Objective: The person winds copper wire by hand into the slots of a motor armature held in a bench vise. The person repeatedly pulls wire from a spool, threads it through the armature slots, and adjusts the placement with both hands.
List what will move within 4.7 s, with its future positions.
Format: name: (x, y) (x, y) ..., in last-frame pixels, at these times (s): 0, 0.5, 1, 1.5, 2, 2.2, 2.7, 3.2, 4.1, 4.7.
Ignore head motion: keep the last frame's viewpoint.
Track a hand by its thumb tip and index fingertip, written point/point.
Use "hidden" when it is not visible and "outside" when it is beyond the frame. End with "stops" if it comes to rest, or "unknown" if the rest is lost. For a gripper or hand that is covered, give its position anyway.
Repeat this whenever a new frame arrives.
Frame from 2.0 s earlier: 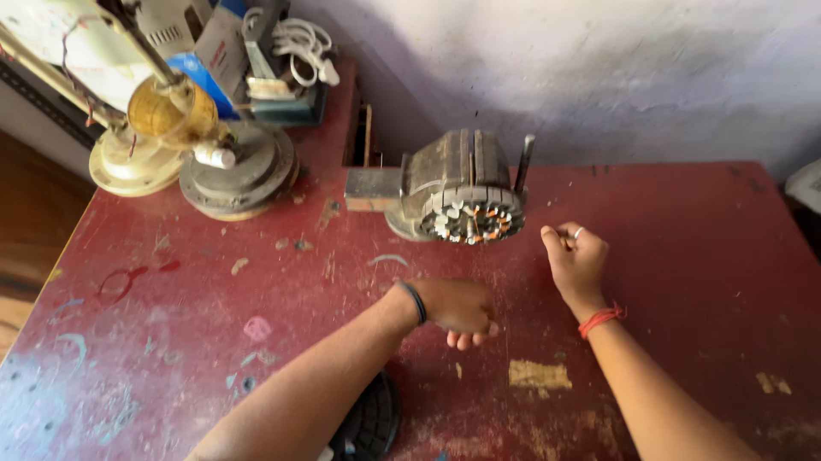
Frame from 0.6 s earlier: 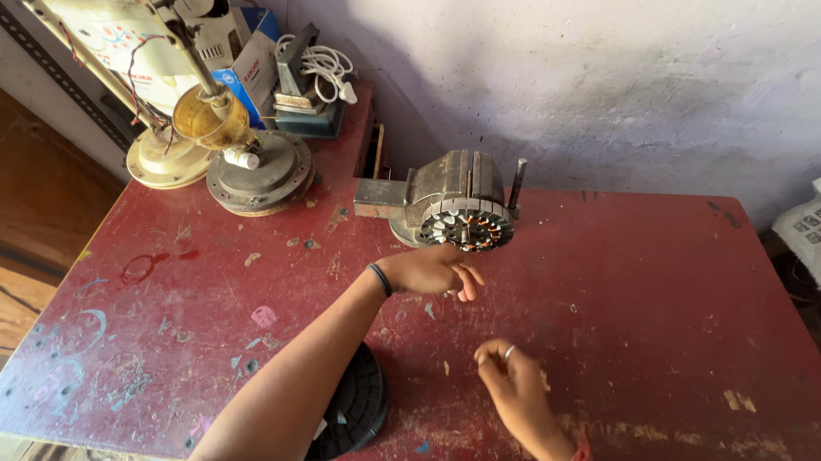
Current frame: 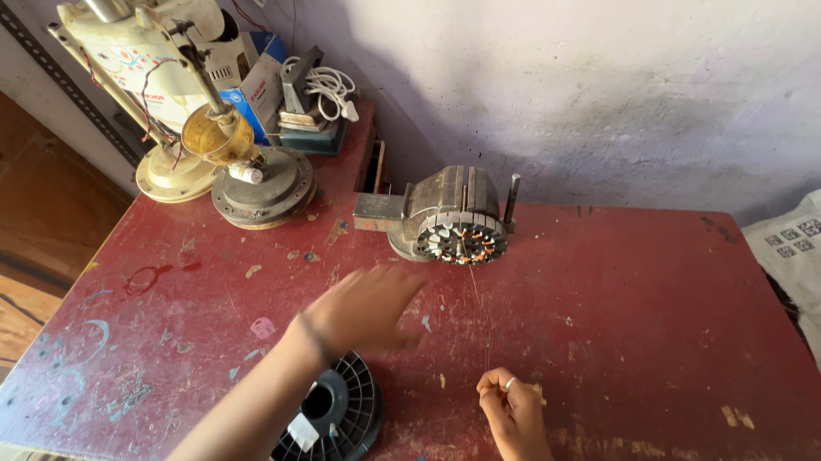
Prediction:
black spool of copper wire: (323, 407) (362, 414) (342, 330) (221, 348) (278, 413) (281, 414) (261, 399) stops
thin copper wire: (481, 314) (493, 317) (575, 322) (543, 308) (518, 296) (509, 329) (473, 370) (473, 308) (472, 247) (484, 235)
left hand: (415, 343)/(417, 287) (328, 457)/(366, 347) (317, 339)/(281, 300) (118, 364)/(190, 307) (295, 443)/(262, 339) (323, 416)/(280, 319) (466, 252)/(476, 262) (471, 281)/(482, 278) (463, 257)/(470, 247) (460, 261)/(472, 234)
right hand: (487, 392)/(482, 398) (511, 346)/(504, 350) (587, 334)/(589, 339) (586, 330)/(583, 334) (597, 387)/(593, 417) (574, 451)/(572, 459) outside (516, 270)/(517, 235) (481, 250)/(478, 241) (497, 233)/(492, 228)

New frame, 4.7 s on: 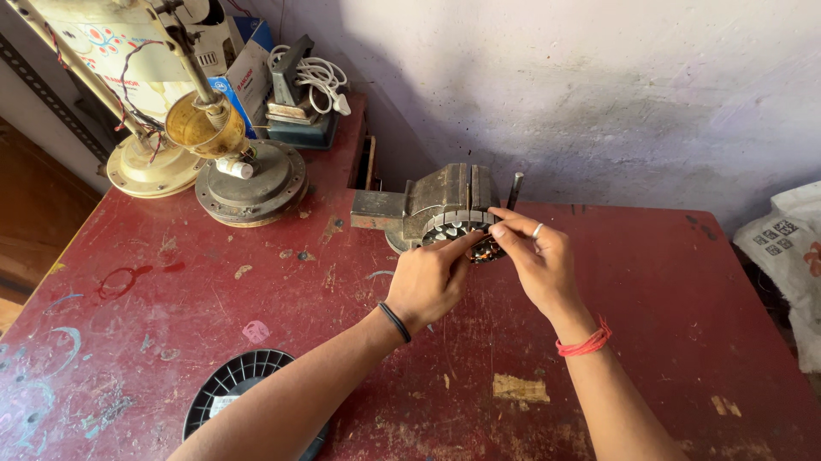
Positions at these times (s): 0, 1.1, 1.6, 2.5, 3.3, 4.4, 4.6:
thin copper wire: (488, 232) (477, 217) (469, 217) (487, 277) (490, 283) (491, 231) (494, 224)
left hand: (464, 258)/(477, 230) (475, 254)/(459, 277) (471, 256)/(456, 282) (492, 310)/(469, 325) (502, 326)/(480, 334) (464, 261)/(477, 229) (465, 262)/(477, 230)
right hand: (500, 230)/(494, 224) (487, 206)/(491, 204) (481, 204)/(485, 207) (509, 240)/(499, 219) (475, 261)/(475, 243) (504, 229)/(499, 218) (505, 215)/(502, 210)

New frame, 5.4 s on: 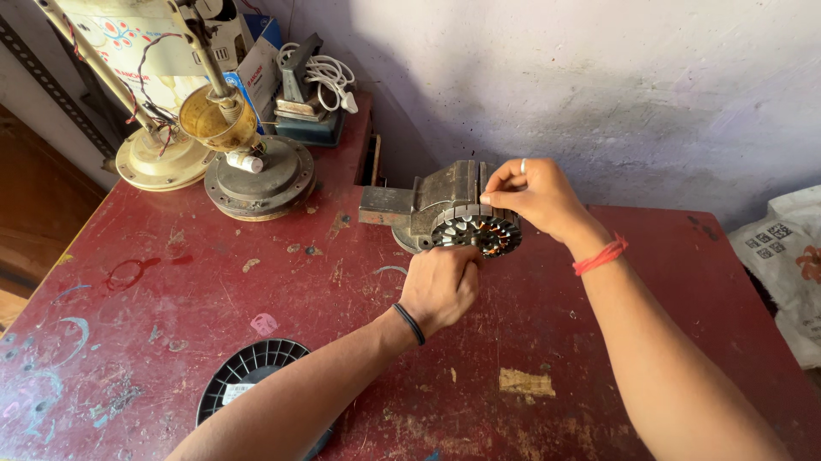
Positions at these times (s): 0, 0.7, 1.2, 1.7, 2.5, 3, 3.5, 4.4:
thin copper wire: (481, 211) (482, 253) (492, 268) (491, 274) (495, 279) (496, 235) (497, 217) (483, 212)
left hand: (466, 261)/(472, 274) (475, 290)/(457, 310) (492, 311)/(480, 314) (491, 326)/(469, 338) (499, 340)/(495, 343) (470, 260)/(486, 227) (467, 261)/(481, 228) (475, 252)/(475, 254)
right hand: (487, 199)/(489, 193) (499, 186)/(495, 179) (487, 229)/(495, 200) (484, 231)/(505, 202) (484, 248)/(482, 238) (501, 237)/(501, 234) (507, 207)/(508, 201) (495, 201)/(491, 199)

